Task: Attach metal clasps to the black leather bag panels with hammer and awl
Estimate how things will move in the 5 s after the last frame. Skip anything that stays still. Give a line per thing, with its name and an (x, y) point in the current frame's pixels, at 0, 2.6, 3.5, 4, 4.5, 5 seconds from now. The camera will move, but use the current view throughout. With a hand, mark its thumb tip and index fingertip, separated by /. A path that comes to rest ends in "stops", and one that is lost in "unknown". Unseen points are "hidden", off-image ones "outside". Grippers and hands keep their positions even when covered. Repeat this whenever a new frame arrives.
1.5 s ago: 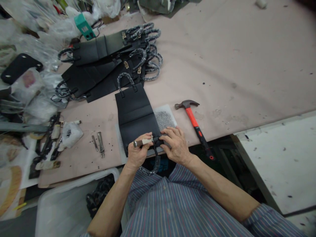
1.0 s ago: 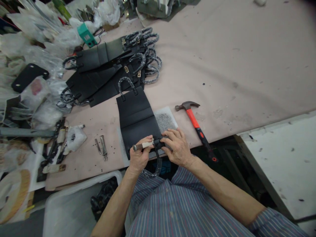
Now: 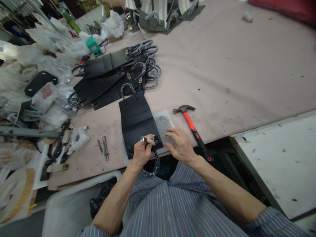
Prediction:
two-pronged T-shaped metal punch: (147, 140) (141, 133) (113, 138) stops
left hand: (153, 141)/(154, 141) (165, 128)/(162, 122) (138, 151)/(137, 151) (131, 154)/(136, 154) (129, 160)/(138, 156) (132, 157)/(139, 152)
right hand: (168, 142)/(166, 134) (164, 145)/(161, 133) (149, 146)/(150, 144) (154, 143)/(150, 146) (158, 149)/(150, 149) (161, 148)/(152, 141)

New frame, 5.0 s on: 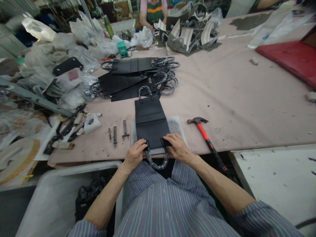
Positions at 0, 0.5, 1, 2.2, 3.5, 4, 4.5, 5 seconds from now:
flat metal punch with taped tip: (115, 136) (115, 136) (115, 137) (126, 136) (140, 140) (141, 140) (146, 139) (148, 137)
left hand: (141, 148)/(148, 146) (114, 136)/(115, 135) (120, 138)/(114, 140) (133, 140)/(131, 136) (149, 141)/(148, 139) (150, 140)/(148, 138) (153, 141)/(152, 139) (153, 140)/(154, 139)
right hand: (169, 146)/(162, 138) (168, 146)/(162, 138) (169, 147)/(161, 139) (168, 146)/(162, 139) (169, 147)/(162, 138) (169, 147)/(162, 138) (169, 146)/(162, 139) (202, 138)/(205, 134)

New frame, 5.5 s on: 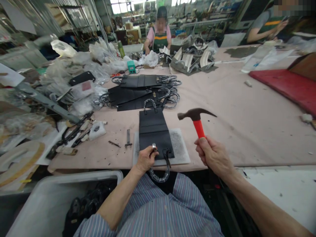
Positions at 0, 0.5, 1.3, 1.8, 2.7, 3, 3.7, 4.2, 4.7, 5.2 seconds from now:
claw hammer with red and black handle: (202, 138) (203, 145) (205, 153) (205, 153) (205, 153) (205, 153) (205, 153) (205, 153) (206, 135) (203, 141)

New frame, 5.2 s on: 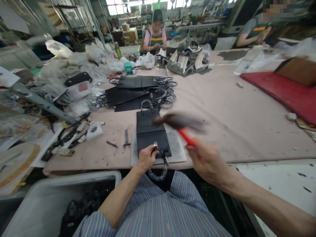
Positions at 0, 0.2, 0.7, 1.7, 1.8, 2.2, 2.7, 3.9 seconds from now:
claw hammer with red and black handle: (198, 138) (198, 140) (201, 150) stops
flat metal punch with taped tip: (156, 146) (156, 145) (155, 146) (104, 142) (101, 141) (102, 147) stops
thin metal awl: (112, 144) (112, 144) (112, 144) (112, 144) (112, 144) (109, 142) (112, 145) (149, 145)
left hand: (156, 151)/(157, 150) (156, 151)/(157, 149) (158, 151)/(158, 148) (106, 146)/(104, 149) (106, 145)/(105, 146) (125, 136)/(123, 141) (115, 143)/(114, 146) (152, 145)/(150, 145)

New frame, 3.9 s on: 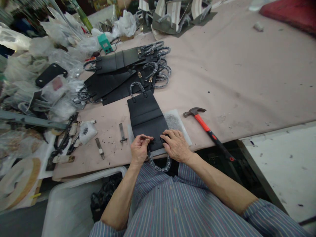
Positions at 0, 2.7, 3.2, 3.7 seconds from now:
thin metal awl: (147, 138) (153, 145) (139, 145) (126, 144)
left hand: (149, 138)/(147, 138) (156, 146)/(159, 145) unknown

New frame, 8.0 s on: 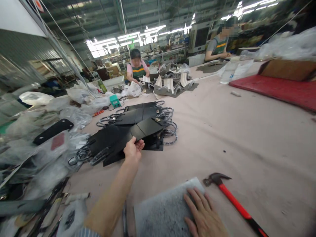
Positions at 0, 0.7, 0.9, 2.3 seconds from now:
black leather bag panel with handles: (131, 136) (152, 235) outside (169, 206)
left hand: (135, 138)/(136, 139) outside outside outside
right hand: (188, 216)/(183, 197) (210, 196)/(207, 185) (217, 196)/(217, 191) outside

